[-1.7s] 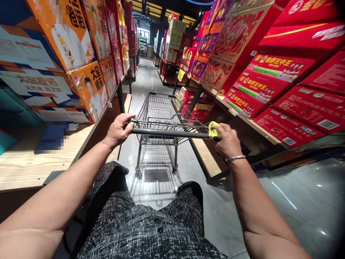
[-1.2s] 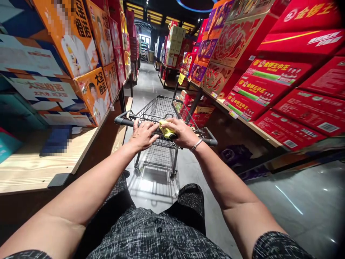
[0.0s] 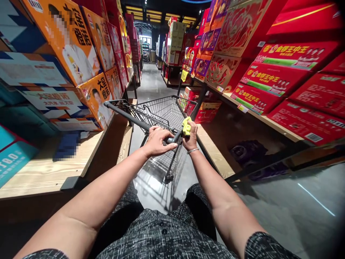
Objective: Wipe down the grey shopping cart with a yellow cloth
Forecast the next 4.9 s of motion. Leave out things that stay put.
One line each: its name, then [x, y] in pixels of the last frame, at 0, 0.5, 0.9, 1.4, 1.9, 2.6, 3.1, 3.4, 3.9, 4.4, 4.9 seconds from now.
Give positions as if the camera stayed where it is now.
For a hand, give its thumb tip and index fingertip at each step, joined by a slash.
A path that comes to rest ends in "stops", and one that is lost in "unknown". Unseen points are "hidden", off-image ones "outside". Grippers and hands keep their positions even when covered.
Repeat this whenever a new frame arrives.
grey wire shopping cart: [161, 125] [159, 125] [155, 124] [157, 126] [160, 129] [166, 140] [169, 138] [168, 140] [168, 140] [164, 138] [164, 137]
yellow cloth: [187, 127] [174, 145] [175, 126] [169, 129] [156, 128] [150, 124] [154, 127] [158, 130] [151, 126] [138, 120] [144, 123]
left hand: [178, 146]/[174, 140] [170, 136]/[166, 142] [175, 146]/[167, 142] [158, 144]/[155, 140] [132, 135]/[135, 122] [122, 117]/[122, 118] [134, 120]/[131, 114] [131, 116]/[126, 105] [137, 120]/[123, 106] [134, 121]/[124, 105] [132, 121]/[124, 105]
right hand: [183, 134]/[185, 122] [170, 148]/[174, 138] [176, 130]/[171, 125] [172, 133]/[166, 130] [160, 136]/[151, 128] [149, 132]/[150, 130] [155, 131]/[154, 130] [159, 135]/[156, 127] [154, 129]/[150, 123] [142, 128]/[135, 122] [147, 126]/[140, 121]

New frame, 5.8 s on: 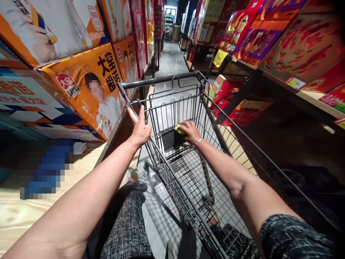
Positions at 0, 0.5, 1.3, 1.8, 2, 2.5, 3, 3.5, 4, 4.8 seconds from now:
grey wire shopping cart: [195, 158] [194, 157] [194, 156] [197, 158] [199, 161] [196, 157] [199, 159] [201, 161] [201, 153] [207, 153]
yellow cloth: [180, 129] [184, 129] [196, 117] [207, 107] [201, 121] [186, 153] [164, 155] [167, 164] [197, 158] [214, 149]
right hand: [185, 134]/[177, 129] [186, 139]/[181, 129] [197, 123]/[195, 111] [204, 113]/[200, 110] [203, 121]/[199, 117] [188, 160]/[186, 153] [161, 162]/[161, 156] [167, 172]/[161, 161] [199, 162]/[194, 161] [213, 155]/[210, 156]

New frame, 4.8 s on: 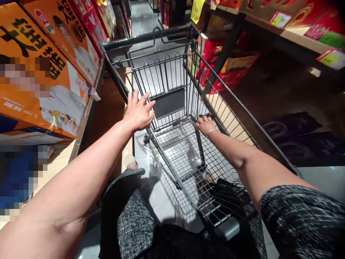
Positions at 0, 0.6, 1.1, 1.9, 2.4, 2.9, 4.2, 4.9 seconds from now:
grey wire shopping cart: [186, 126] [183, 128] [181, 128] [179, 126] [181, 129] [176, 124] [172, 131] [174, 133]
yellow cloth: [199, 121] [173, 143] [160, 120] [195, 144] [225, 104] hidden [174, 172] [232, 140]
left hand: [154, 111]/[155, 103] [161, 110]/[159, 107] [157, 106]/[156, 97] [153, 107]/[158, 95] [151, 110]/[157, 97] [150, 100]/[153, 95] [163, 129]/[167, 119] [162, 128]/[167, 122]
right hand: [199, 127]/[197, 128] [172, 150]/[172, 143] [158, 128]/[156, 114] [199, 146]/[194, 145] [225, 108]/[226, 109] unknown

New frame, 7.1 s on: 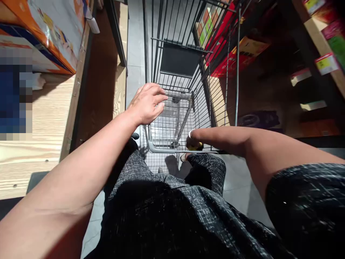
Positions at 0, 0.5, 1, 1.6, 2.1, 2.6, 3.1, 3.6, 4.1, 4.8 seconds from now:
grey wire shopping cart: [181, 90] [185, 91] [178, 88] [190, 84] [198, 97] [213, 105] [234, 104] [246, 123] [261, 123] [254, 118]
yellow cloth: [187, 140] [220, 139] [179, 147] [195, 142] [210, 138] [273, 107] [248, 87] [219, 126] [234, 145] [163, 126]
left hand: [164, 104]/[170, 100] [164, 103]/[172, 99] [167, 103]/[174, 99] [172, 101]/[172, 102] [196, 126]/[178, 127] [178, 114]/[185, 90] [150, 114]/[143, 98] [183, 139]/[172, 123] [166, 148]/[174, 111] [176, 134]/[167, 85]

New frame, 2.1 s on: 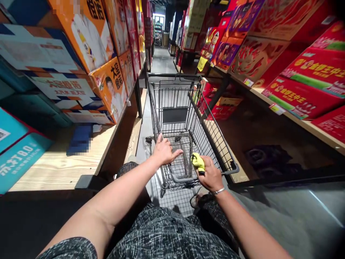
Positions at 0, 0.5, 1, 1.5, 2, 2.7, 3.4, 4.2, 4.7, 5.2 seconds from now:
grey wire shopping cart: [182, 133] [188, 136] [193, 134] [195, 141] [198, 140] [194, 138] [194, 138] [191, 134] [191, 133] [184, 132]
yellow cloth: [198, 162] [238, 138] [206, 126] [174, 139] [173, 143] [160, 150] [157, 144] [166, 135] [183, 133] [154, 146]
left hand: [183, 151]/[173, 154] [168, 142]/[171, 129] [150, 140]/[148, 133] [166, 151]/[161, 144] [156, 155]/[159, 136] [158, 144]/[157, 127] [144, 144]/[149, 134] [149, 140]/[147, 130] [141, 135]/[149, 126] [137, 132]/[147, 124]
right hand: [198, 169]/[198, 157] [235, 140]/[239, 134] [205, 131]/[209, 119] [171, 149]/[176, 131] [168, 155]/[173, 135] [162, 156]/[156, 157] [161, 149]/[152, 149] [166, 140]/[162, 133] [182, 142]/[180, 131] [160, 151]/[153, 150]

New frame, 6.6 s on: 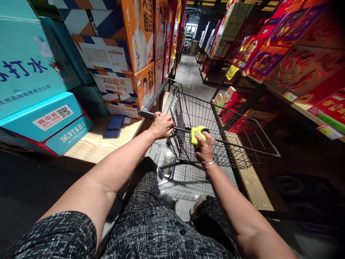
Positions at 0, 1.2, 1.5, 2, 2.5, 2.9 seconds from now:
yellow cloth: [198, 135] [192, 139] [200, 165] [211, 138] [197, 151] [203, 138]
left hand: [173, 128]/[172, 128] [179, 133]/[184, 125] [180, 136]/[184, 128] [191, 141]/[197, 131] [188, 139]/[196, 130] [188, 139]/[196, 124]
right hand: [197, 144]/[194, 135] [195, 147]/[188, 142] [201, 164]/[196, 164] [210, 146]/[206, 139] [200, 161]/[194, 152] [206, 146]/[200, 138]

